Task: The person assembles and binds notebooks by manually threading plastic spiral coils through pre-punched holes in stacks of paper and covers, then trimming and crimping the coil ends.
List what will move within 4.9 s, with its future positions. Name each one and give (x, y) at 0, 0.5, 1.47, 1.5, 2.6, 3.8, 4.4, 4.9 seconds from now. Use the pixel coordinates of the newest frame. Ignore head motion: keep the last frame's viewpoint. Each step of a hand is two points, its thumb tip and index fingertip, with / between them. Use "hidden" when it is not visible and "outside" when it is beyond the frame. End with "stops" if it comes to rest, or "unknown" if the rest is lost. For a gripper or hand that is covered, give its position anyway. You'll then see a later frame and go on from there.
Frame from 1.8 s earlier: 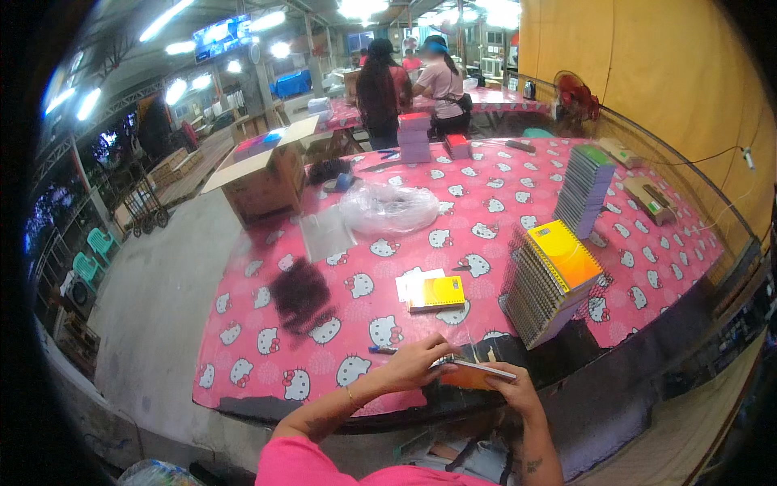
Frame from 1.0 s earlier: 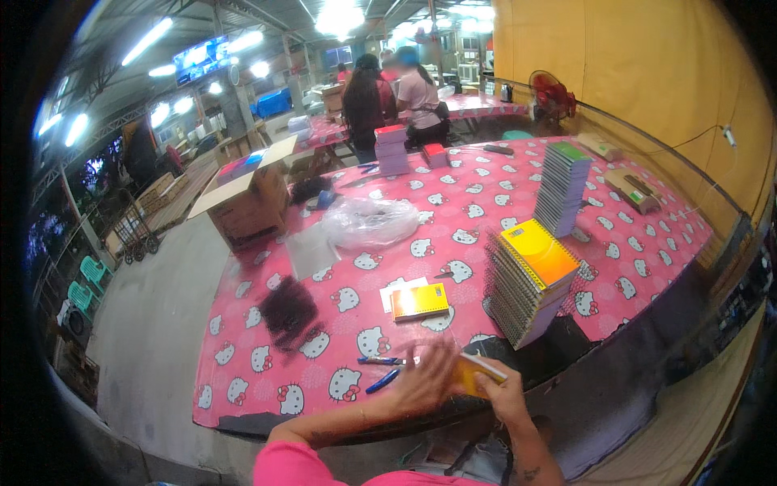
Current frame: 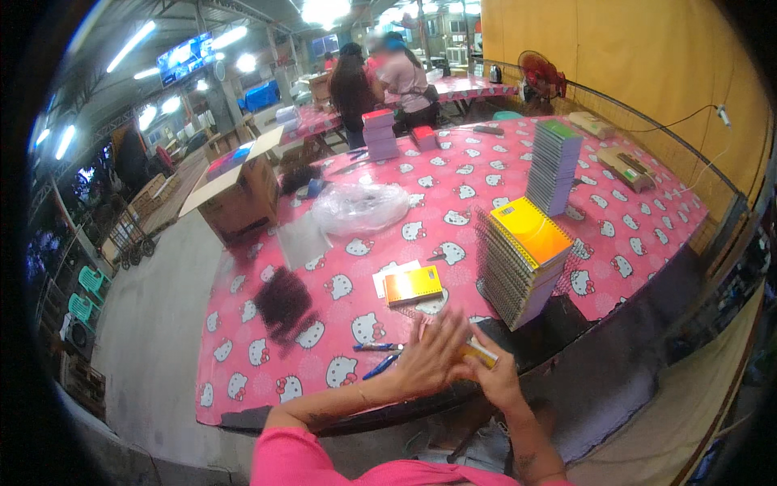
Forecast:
yellow-orange notebook: (474, 354) (476, 359) (476, 364) (474, 364) (497, 208) (535, 226) stops
yellow-orange notebook: (413, 284) (413, 284) (413, 284) (413, 284) (413, 284) (413, 284) (409, 284) (463, 354)
black spiral coil: (425, 320) (430, 333) (470, 355) (469, 354) (470, 238) (516, 236) (510, 236) (510, 236)
left hand: (468, 371)/(459, 322) (480, 373)/(476, 326) (477, 369)/(478, 352) (475, 368)/(478, 352) (486, 251)/(487, 239) (530, 225)/(489, 222) (414, 305)/(418, 292) (343, 313)/(335, 303)
right hand: (467, 358)/(472, 330) (469, 362)/(466, 343) (492, 365)/(490, 359) (492, 364)/(489, 358) (578, 267)/(590, 246) (553, 219)/(534, 204) (538, 336)/(536, 327) (477, 357)/(481, 347)

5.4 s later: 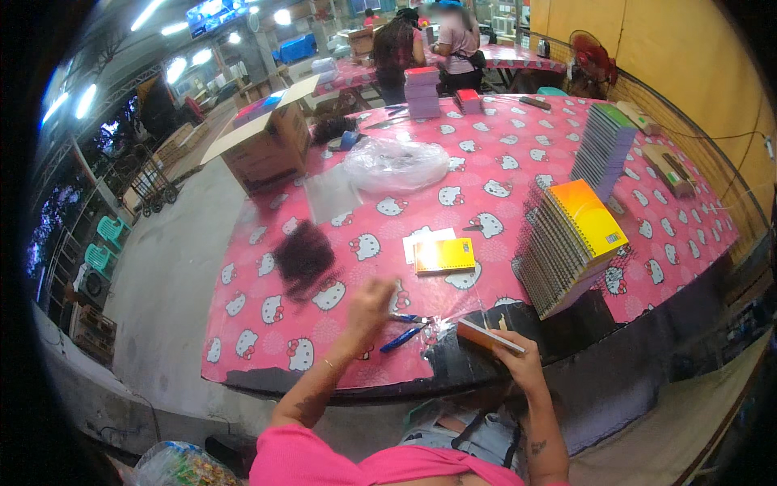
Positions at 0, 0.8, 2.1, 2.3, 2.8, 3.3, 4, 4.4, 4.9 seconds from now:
yellow-orange notebook: (487, 339) (488, 339) (502, 344) (499, 345) (503, 346) (501, 339) (505, 344) (488, 338) (494, 346)
black spiral coil: (396, 295) (450, 317) (467, 308) (465, 310) (466, 315) (464, 298) (469, 321) (489, 329) (492, 337)
left hand: (397, 298)/(401, 283) (454, 321)/(456, 308) (485, 346)/(484, 303) (491, 347)/(489, 301) (494, 366)/(499, 323) (497, 374)/(500, 319) (498, 353)/(508, 323) (503, 381)/(507, 336) (502, 367)/(511, 333)
right hand: (497, 347)/(495, 333) (495, 347)/(494, 334) (504, 344)/(506, 328) (503, 345)/(504, 330) (504, 346)/(505, 330) (501, 342)/(505, 320) (498, 346)/(496, 337) (499, 348)/(496, 333) (494, 351)/(494, 339)

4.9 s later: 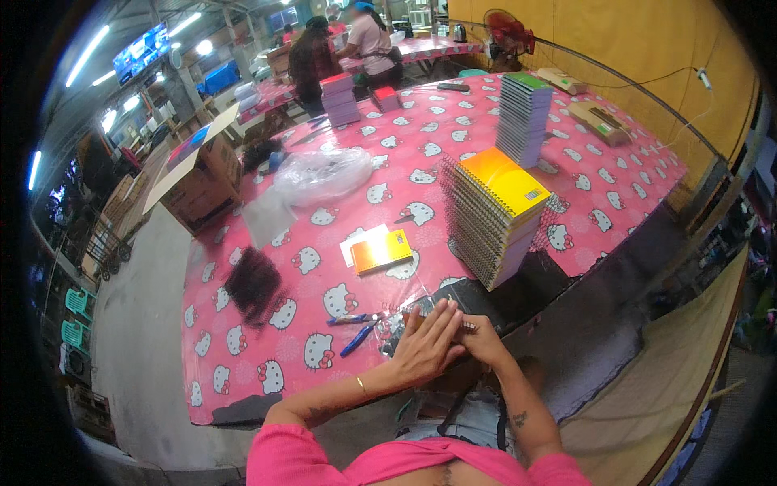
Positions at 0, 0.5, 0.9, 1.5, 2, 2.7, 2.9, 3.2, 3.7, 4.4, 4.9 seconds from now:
yellow-orange notebook: (449, 328) (458, 327) (463, 328) (510, 169) (508, 177) stops
yellow-orange notebook: (381, 250) (381, 250) (381, 250) (381, 250) (381, 250) (381, 250) (388, 251) (450, 315) (442, 319) (434, 316) (434, 318)
black spiral coil: (443, 320) (457, 320) (461, 318) (525, 160) (523, 169) stops
black spiral coil: hidden hidden hidden hidden hidden hidden hidden hidden hidden (347, 302) (394, 307)
left hand: (460, 346)/(459, 312) (455, 327)/(460, 314) (455, 329)/(460, 311) (502, 142)/(505, 123) (493, 156)/(490, 149) (406, 231)/(403, 215) (389, 275)/(391, 263) (426, 307)/(440, 294) (424, 323)/(423, 296) (343, 299)/(343, 290) (402, 311)/(400, 301)
right hand: (451, 333)/(448, 321) (478, 323)/(475, 317) (480, 314)/(483, 303) (540, 166)/(529, 146) (515, 194)/(518, 171) (455, 314)/(457, 286) (432, 349)/(428, 327) (451, 322)/(460, 294) (450, 322)/(459, 304) (455, 321)/(450, 307) (453, 323)/(448, 312)

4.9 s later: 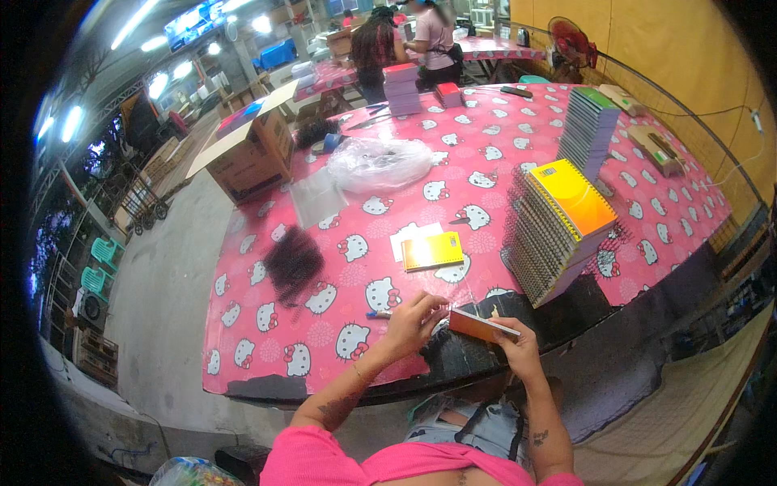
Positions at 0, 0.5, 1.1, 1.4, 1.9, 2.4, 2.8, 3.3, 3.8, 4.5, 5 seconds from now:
yellow-orange notebook: (482, 328) (485, 336) (498, 329) (496, 332) (501, 340) (491, 340) (488, 327) (491, 330) (497, 335) (503, 342) (588, 198)
black spiral coil: (439, 309) (445, 313) (452, 287) (452, 286) (457, 299) (448, 304) (471, 306) (472, 311) (488, 322) (497, 330) (558, 203)
left hand: (447, 314)/(446, 303) (453, 321)/(457, 308) (472, 344)/(465, 302) (476, 344)/(470, 296) (485, 345)/(479, 295) (491, 340)/(483, 286) (497, 367)/(498, 313) (509, 345)/(510, 300) (498, 339)/(500, 328) (496, 342)/(500, 333) (561, 225)/(581, 213)
right hand: (494, 333)/(491, 322) (495, 336)/(491, 324) (500, 331)/(501, 315) (497, 330)/(497, 315) (495, 335)/(494, 317) (488, 335)/(492, 309) (491, 333)/(502, 302) (495, 336)/(517, 296) (503, 343)/(510, 314) (518, 333)/(524, 326) (598, 308)/(610, 290)

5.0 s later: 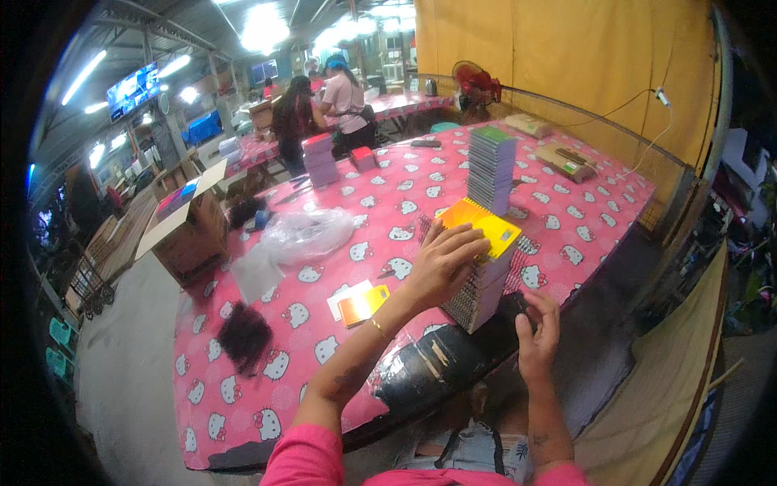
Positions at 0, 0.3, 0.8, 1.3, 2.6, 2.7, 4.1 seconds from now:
yellow-orange notebook: (363, 305) (363, 305) (363, 305) (363, 305) (431, 365) stops
left hand: (467, 256)/(481, 241) (464, 255)/(476, 244) (457, 242)/(467, 230) (446, 242)/(456, 224) (379, 342)/(368, 325) (356, 342)/(346, 327) (389, 359)/(389, 347)
right hand: (521, 315)/(529, 297) (516, 331)/(519, 316) (520, 234)/(516, 218) (521, 231)/(508, 222) (448, 363)/(452, 352) (447, 363)/(452, 352) (437, 371)/(431, 358)

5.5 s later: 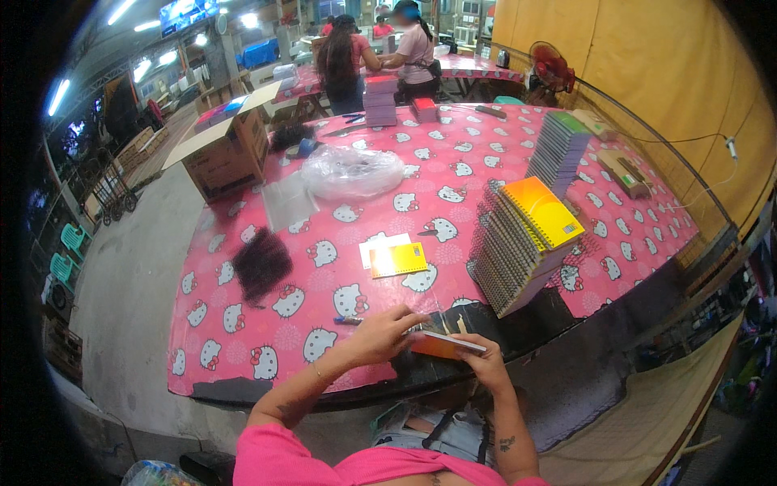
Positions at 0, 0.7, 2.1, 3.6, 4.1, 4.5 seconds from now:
yellow-orange notebook: (446, 346) (455, 345) (463, 340) (460, 353) (522, 278) (543, 207)
black spiral coil: (414, 329) (420, 318) (420, 313) (458, 343) (553, 284) (560, 200)
left hand: (420, 338)/(420, 325) (441, 352)/(433, 309) (457, 371)/(457, 326) (454, 353)/(460, 340) (522, 277)/(534, 245) (536, 180)/(533, 164)
right hand: (457, 352)/(452, 338) (461, 345)/(461, 330) (453, 343)/(453, 323) (473, 346)/(477, 344) (515, 330)/(534, 278) (572, 215)/(572, 203)

